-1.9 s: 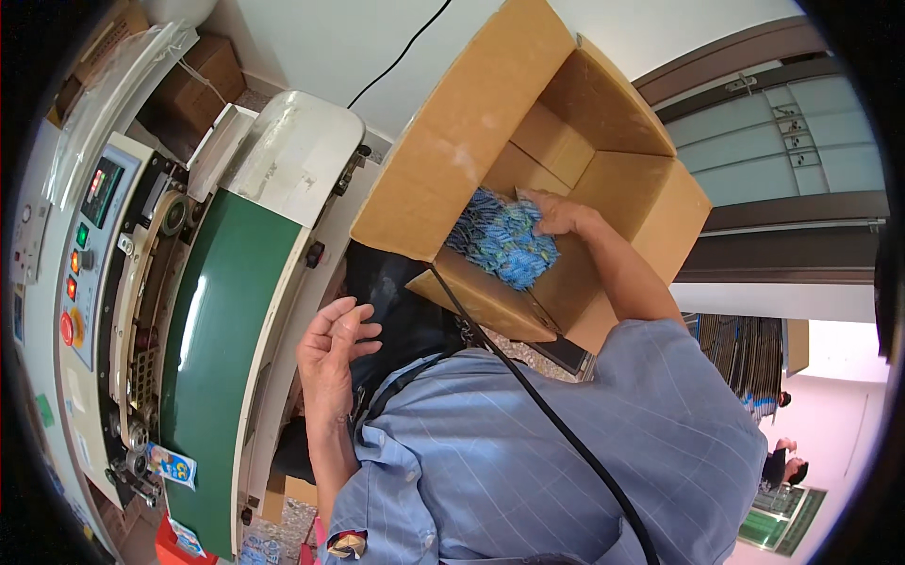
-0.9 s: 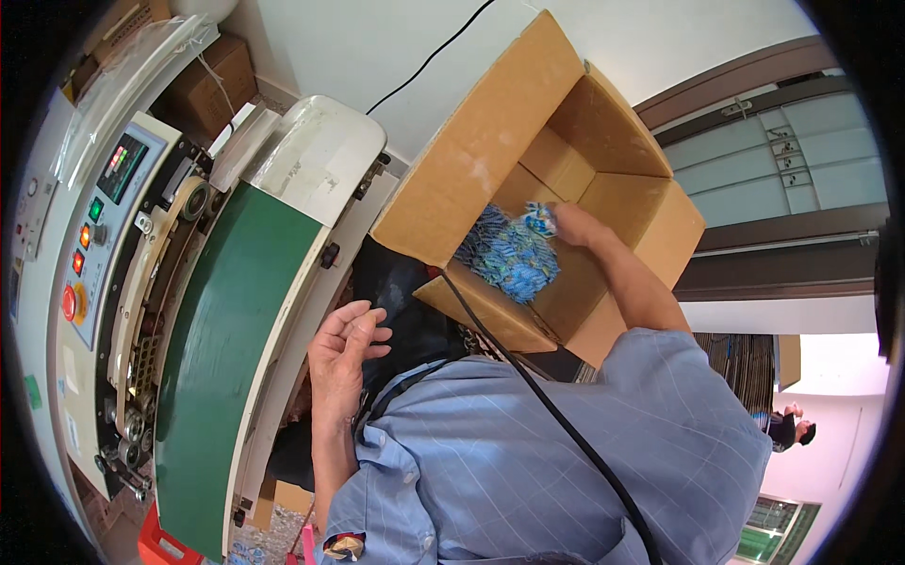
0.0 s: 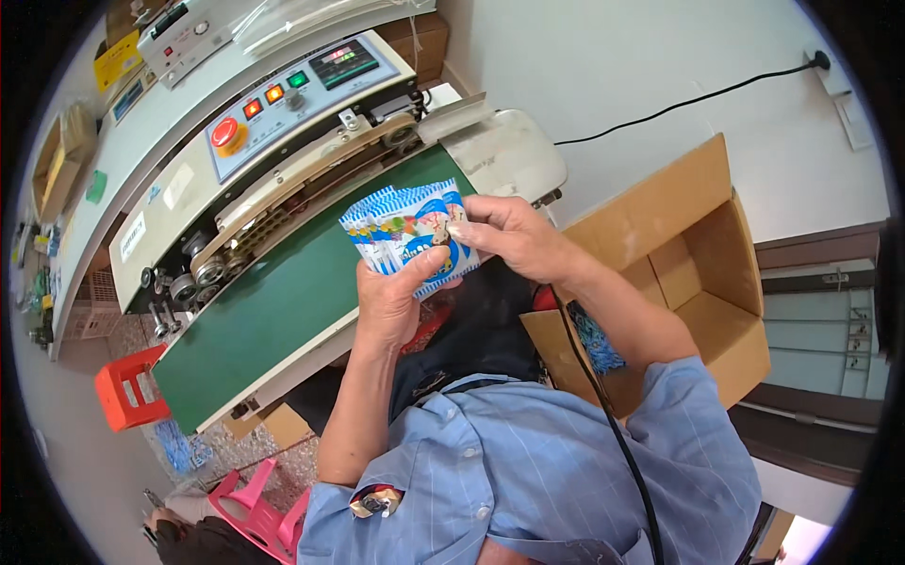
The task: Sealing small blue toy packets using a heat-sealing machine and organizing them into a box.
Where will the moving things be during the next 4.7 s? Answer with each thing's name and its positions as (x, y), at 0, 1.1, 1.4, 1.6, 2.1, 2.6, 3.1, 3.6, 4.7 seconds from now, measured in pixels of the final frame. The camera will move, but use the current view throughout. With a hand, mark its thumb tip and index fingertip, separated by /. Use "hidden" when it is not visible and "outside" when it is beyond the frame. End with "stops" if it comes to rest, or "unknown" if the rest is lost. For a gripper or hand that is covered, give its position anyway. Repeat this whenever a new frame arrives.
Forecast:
bunch of blue toy packets: (410, 233) (358, 232) (363, 231) (356, 232) (366, 223) (358, 230) (372, 221) (367, 221) (412, 210)
small blue toy packet: hidden hidden (426, 187) (452, 151) (349, 182) (349, 182) (349, 182) (349, 182) hidden
small blue toy packet: hidden hidden hidden hidden hidden (434, 158) (314, 229) (314, 229) hidden
small blue toy packet: hidden hidden hidden hidden hidden hidden (433, 183) (402, 179) (192, 333)
left hand: (441, 249)/(430, 221) (390, 238)/(368, 219) (387, 228)/(380, 211) (373, 232)/(372, 215) (389, 225)/(372, 211) (377, 230)/(372, 218) (390, 223)/(397, 206) (392, 222)/(384, 213) (446, 230)/(454, 224)
right hand: (458, 229)/(436, 227) (420, 155)/(419, 162) (436, 177)/(419, 181) (456, 144)/(448, 150) (418, 169)/(402, 182) (429, 149)/(423, 157) (430, 180)/(419, 180) (404, 160)/(402, 179) (421, 214)/(412, 212)

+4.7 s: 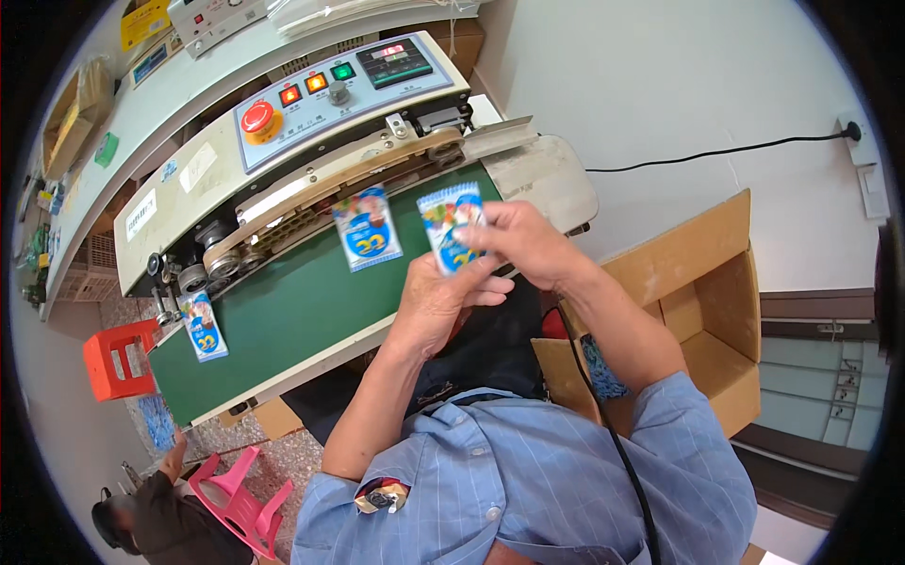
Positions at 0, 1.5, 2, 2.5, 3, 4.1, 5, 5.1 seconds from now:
bunch of blue toy packets: hidden (632, 370) (666, 372) (572, 297) (415, 237) (383, 248) (379, 245) (375, 247)
small blue toy packet: hidden hidden hidden hidden hidden (469, 180) (264, 284) (264, 284)
small blue toy packet: hidden hidden hidden hidden hidden hidden (486, 175) (464, 184)
right hand: (463, 234)/(451, 229) (632, 378)/(634, 359) (676, 373)/(668, 358) (608, 285)/(556, 232) (466, 242)/(447, 237) (467, 169)/(460, 174) (481, 168)/(473, 175) (457, 174)/(451, 184)

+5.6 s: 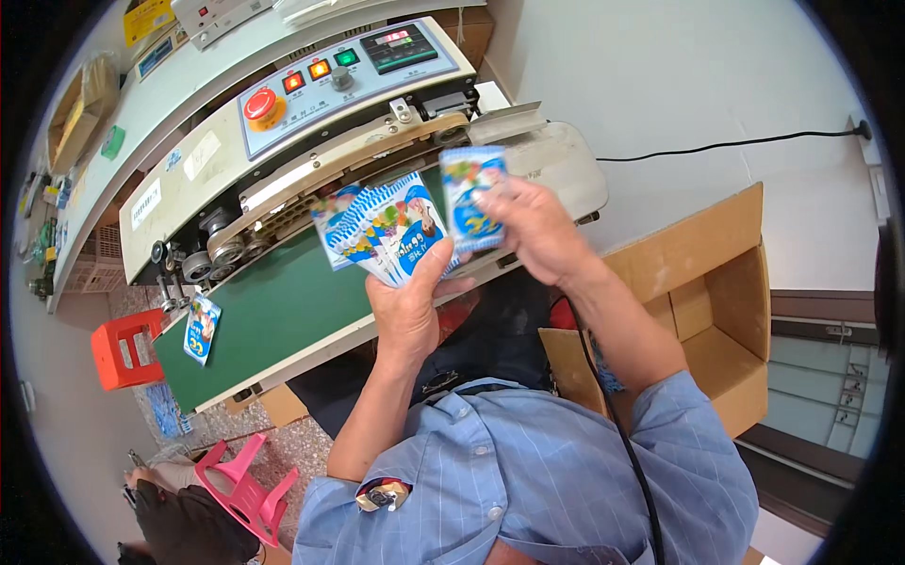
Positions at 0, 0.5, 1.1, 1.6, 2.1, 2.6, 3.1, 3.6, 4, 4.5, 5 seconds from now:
bunch of blue toy packets: (393, 230) (380, 237) (384, 234) (401, 228) (399, 236) (423, 221) (415, 223) (422, 228) (423, 234) hidden hidden
small blue toy packet: (475, 198) (453, 176) (305, 244) (305, 244) (305, 244) hidden hidden hidden hidden hidden hidden
small blue toy packet: hidden hidden (509, 166) (397, 179) (397, 179) (397, 179) (397, 179) hidden hidden hidden hidden
small blue toy packet: hidden hidden hidden hidden (497, 159) (372, 204) (372, 204) (372, 204) (372, 204) hidden hidden
small blue toy packet: hidden hidden hidden hidden hidden hidden (461, 180) (332, 236) (332, 236) (332, 236) hidden
small blue toy packet: hidden hidden hidden hidden hidden hidden hidden (520, 158) (433, 182) (307, 246) (307, 246)
small blue toy packet: hidden hidden hidden hidden hidden hidden hidden hidden hidden (511, 160) (404, 206)
left hand: (442, 246)/(430, 219) (414, 248)/(395, 223) (414, 244)/(415, 225) (443, 243)/(419, 221) (430, 243)/(433, 230) (466, 237)/(449, 221) (444, 235)/(441, 228) (450, 239)/(457, 237) (450, 242)/(463, 241) (496, 269)/(506, 270) (504, 298)/(514, 295)
right hand: (481, 198)/(460, 191) (449, 164)/(441, 171) (500, 156)/(491, 157) (474, 166)/(455, 182) (490, 151)/(481, 155) (459, 226)/(442, 220) (460, 148)/(450, 160) (515, 154)/(504, 156) (443, 169)/(439, 182) (502, 157)/(493, 157) (521, 188)/(509, 182)

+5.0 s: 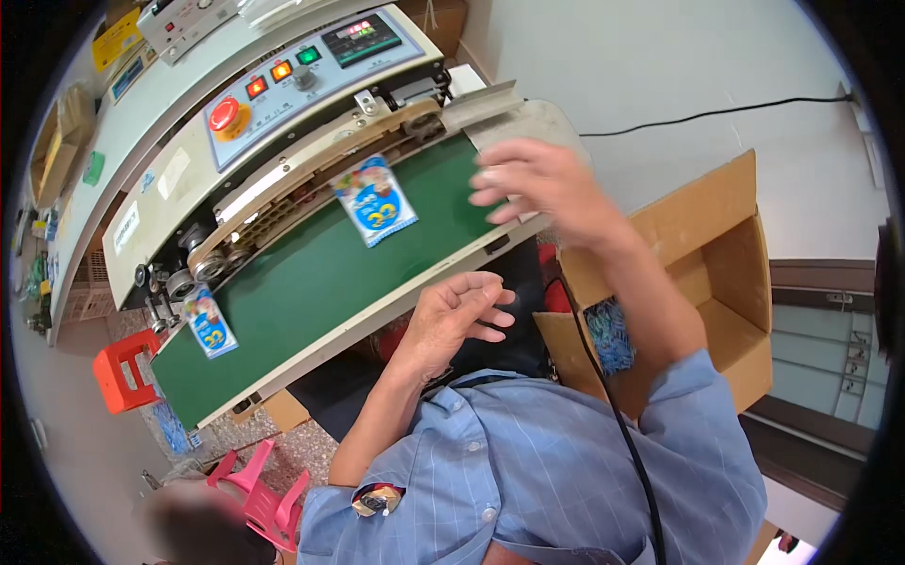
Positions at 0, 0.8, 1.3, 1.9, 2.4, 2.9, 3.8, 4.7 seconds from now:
bunch of blue toy packets: hidden hidden (636, 302) (622, 296) (403, 210) (363, 226) (365, 230) (343, 232)
small blue toy packet: hidden hidden hidden hidden hidden (478, 141) (279, 251) (279, 251)
left hand: (490, 286)/(501, 281) (514, 303)/(520, 299) (513, 309)/(521, 302) (616, 333)/(612, 275) (441, 234)/(426, 206) (390, 233)/(382, 211) (408, 240)/(385, 217) (368, 234)/(358, 219)
right hand: (497, 169)/(484, 164) (626, 322)/(633, 291) (639, 307)/(638, 293) (638, 306)/(608, 268) (464, 225)/(454, 204) (481, 133)/(471, 134) (427, 211)/(425, 204) (458, 182)/(452, 189)

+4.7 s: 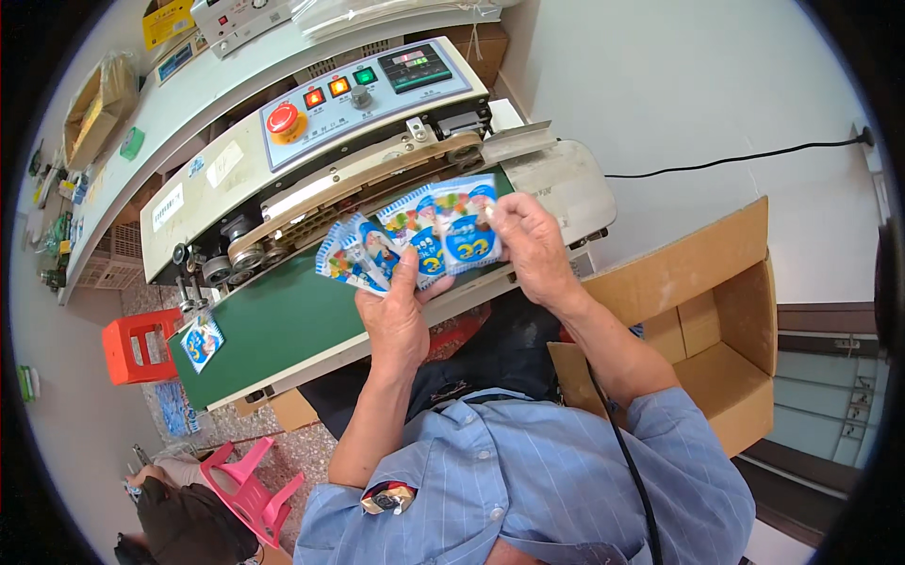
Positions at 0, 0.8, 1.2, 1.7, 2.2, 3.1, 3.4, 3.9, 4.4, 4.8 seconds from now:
small blue toy packet: (468, 223) (417, 188) (417, 188) (417, 188) (417, 188) hidden hidden hidden hidden hidden
small blue toy packet: hidden hidden (520, 180) (423, 204) (423, 204) (423, 204) (423, 204) hidden hidden hidden
small blue toy packet: hidden hidden hidden hidden (506, 200) (354, 242) (354, 242) (354, 242) (354, 242) hidden
small blue toy packet: hidden hidden hidden hidden hidden (494, 222) (508, 180) (423, 222) stops
left hand: (408, 250)/(399, 236) (414, 247)/(407, 232) (422, 255)/(431, 246) (421, 255)/(434, 242) (440, 258)/(454, 260) (509, 267)/(520, 273) (500, 286)/(511, 292) (493, 312)/(505, 311) (523, 332)/(531, 333) unknown
right hand: (493, 214)/(487, 219) (481, 194)/(473, 189) (516, 175)/(506, 174) (469, 184)/(459, 196) (513, 194)/(493, 195) (487, 224)/(472, 222) (497, 175)/(489, 179) (538, 216)/(524, 214) (631, 336)/(648, 315) (635, 310)/(639, 294)

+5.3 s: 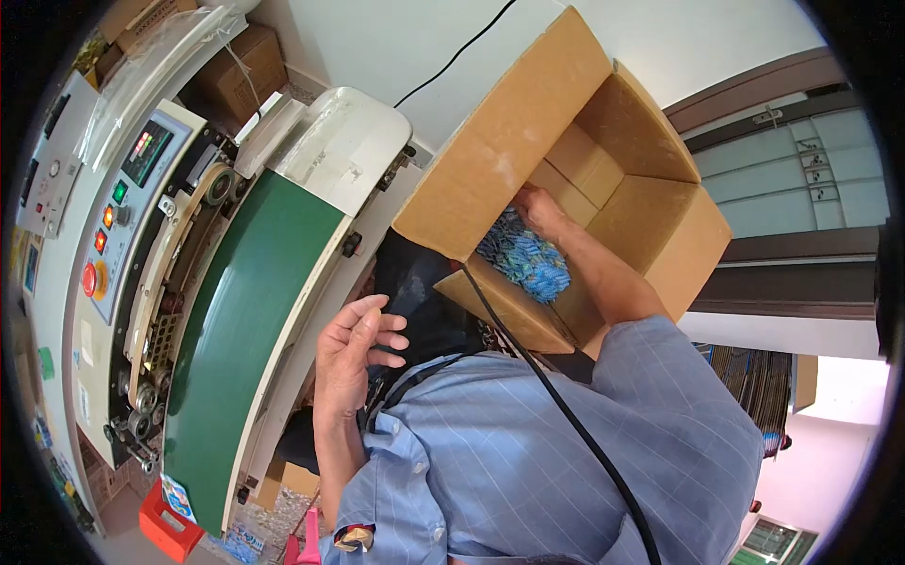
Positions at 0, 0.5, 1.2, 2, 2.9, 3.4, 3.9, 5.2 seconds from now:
bunch of blue toy packets: hidden (571, 216) (386, 343) (328, 442) (259, 382) (240, 381) (238, 365) (227, 343)
small blue toy packet: hidden hidden hidden hidden (282, 333) (244, 203) (245, 205) (160, 468)
left hand: (370, 311)/(387, 299) (444, 287)/(413, 226) (421, 375)/(393, 299) (357, 430)/(338, 421) (292, 372)/(267, 352) (255, 382)/(237, 356) (257, 370)/(237, 340) (242, 338)/(234, 322)
right hand: (511, 207)/(502, 192) (591, 195)/(572, 188) (381, 332)/(368, 321) (394, 394)/(372, 367) (300, 337)/(289, 328) (275, 180)/(271, 179) (261, 194)/(263, 199) (242, 209)/(250, 214)

